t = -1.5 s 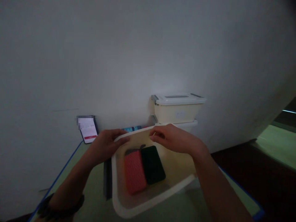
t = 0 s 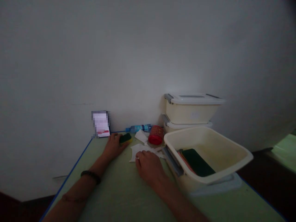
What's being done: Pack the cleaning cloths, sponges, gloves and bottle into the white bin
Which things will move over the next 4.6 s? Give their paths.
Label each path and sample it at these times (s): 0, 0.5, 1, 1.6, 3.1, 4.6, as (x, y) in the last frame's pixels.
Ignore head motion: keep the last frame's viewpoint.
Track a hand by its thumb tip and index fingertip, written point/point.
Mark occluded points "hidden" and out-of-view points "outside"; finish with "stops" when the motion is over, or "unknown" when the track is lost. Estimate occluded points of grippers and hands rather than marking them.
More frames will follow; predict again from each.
small yellow and green sponge: (126, 139) (127, 157) (129, 153) (133, 157) (130, 157) (188, 121)
left hand: (128, 143)/(123, 136) (129, 163)/(125, 152) (125, 158)/(125, 145) (131, 168)/(129, 147) (132, 169)/(128, 145) (163, 139)/(161, 135)
right hand: (138, 159)/(137, 159) (138, 156)/(140, 144) (134, 160)/(137, 155) (139, 155)/(136, 146) (137, 156)/(131, 153) (187, 123)/(183, 117)

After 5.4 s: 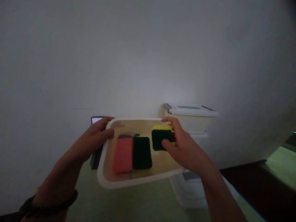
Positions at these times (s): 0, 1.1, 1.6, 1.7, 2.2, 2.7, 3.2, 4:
open white plastic bin: (143, 153) (139, 174) (139, 177) (138, 177) (139, 175) stops
small yellow and green sponge: (161, 138) (155, 163) (152, 160) (154, 159) (153, 154) (153, 155) stops
left hand: (116, 133)/(121, 125) (122, 145)/(117, 144) (124, 146)/(119, 147) (124, 146)/(118, 147) stops
right hand: (166, 142)/(162, 126) (160, 160)/(158, 156) (157, 159)/(151, 154) (159, 157)/(155, 156) (157, 150)/(152, 149) (156, 151)/(153, 150) (156, 152)/(150, 151) (154, 158)/(149, 148)

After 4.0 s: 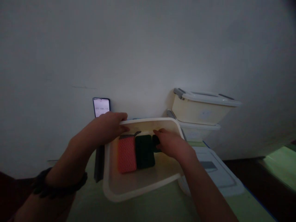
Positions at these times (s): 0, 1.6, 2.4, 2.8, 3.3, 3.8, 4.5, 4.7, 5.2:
open white plastic bin: (143, 158) hidden (211, 151) stops
small yellow and green sponge: (157, 143) hidden (211, 157) stops
blue plastic bottle: (142, 120) (142, 120) (142, 120) (142, 120) (143, 122) (129, 129) (147, 153) (148, 158) (148, 169)
right hand: (159, 144)/(154, 134) (205, 143)/(198, 141) (155, 137)/(151, 136) (139, 151)/(134, 149) (142, 154)/(141, 142) (142, 154)/(146, 142) (131, 160)/(137, 140) (128, 166)/(134, 151) (126, 176)/(130, 164)

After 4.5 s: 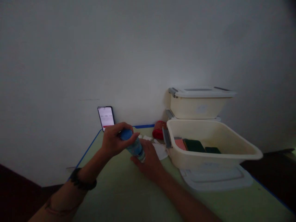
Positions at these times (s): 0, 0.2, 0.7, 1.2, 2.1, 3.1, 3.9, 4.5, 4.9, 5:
blue plastic bottle: (134, 146) (132, 149) (133, 157) (151, 148) (133, 148) (133, 151) (133, 152) (132, 149) (147, 153) (178, 152)
small white cloth: (146, 138) (146, 138) (146, 138) (137, 136) (130, 134) (130, 134) (130, 134) (130, 134) hidden hidden
left hand: (137, 132)/(131, 133) (138, 129)/(133, 134) (138, 124)/(143, 129) (141, 150)/(144, 146) (123, 133)/(131, 135) (126, 133)/(127, 141) (125, 133)/(126, 140) (125, 133)/(126, 138) (128, 120)/(138, 123) (141, 115)/(147, 117)
right hand: (133, 159)/(138, 140) (130, 164)/(135, 150) (129, 173)/(133, 162) (143, 153)/(146, 149) (140, 160)/(141, 150) (138, 157)/(140, 149) (139, 164)/(141, 152) (136, 162)/(140, 149) (140, 164)/(145, 148) (156, 152)/(159, 138)

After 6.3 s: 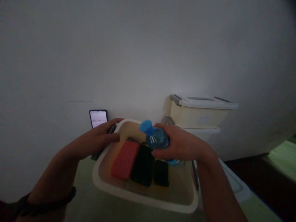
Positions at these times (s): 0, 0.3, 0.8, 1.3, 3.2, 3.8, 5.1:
open white plastic bin: (146, 166) (154, 170) (153, 169) (152, 168) hidden (137, 177) (140, 181)
blue plastic bottle: (158, 141) (160, 147) (152, 151) (151, 149) (146, 179) stops
left hand: (124, 137)/(129, 125) (129, 137)/(133, 128) (129, 134)/(132, 125) (129, 132)/(127, 121) unknown
right hand: (154, 154)/(150, 139) (159, 160)/(152, 145) (153, 164)/(149, 148) (151, 160)/(154, 152) (159, 146)/(157, 144) (201, 172)/(191, 163) (164, 141)/(158, 133)

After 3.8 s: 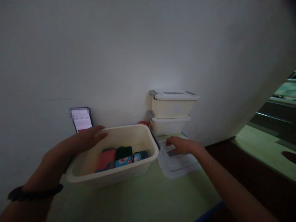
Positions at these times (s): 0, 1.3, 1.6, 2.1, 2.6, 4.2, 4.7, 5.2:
open white plastic bin: (115, 157) (113, 156) (114, 153) (116, 151) stops
white bin lid with grey handle: (178, 158) (178, 158) (178, 158) (178, 158) (175, 155) (105, 101) (105, 107) (108, 110)
left hand: (108, 131)/(108, 134) (107, 130)/(107, 139) (107, 129)/(104, 138) (106, 127)/(104, 130) (107, 127)/(105, 130) (82, 108)/(83, 110) (94, 118)/(97, 119) (54, 113)/(97, 111)
right hand: (173, 151)/(166, 146) (141, 130)/(138, 124) (140, 128)/(136, 127) (143, 125)/(138, 127) (175, 150)/(168, 149) unknown

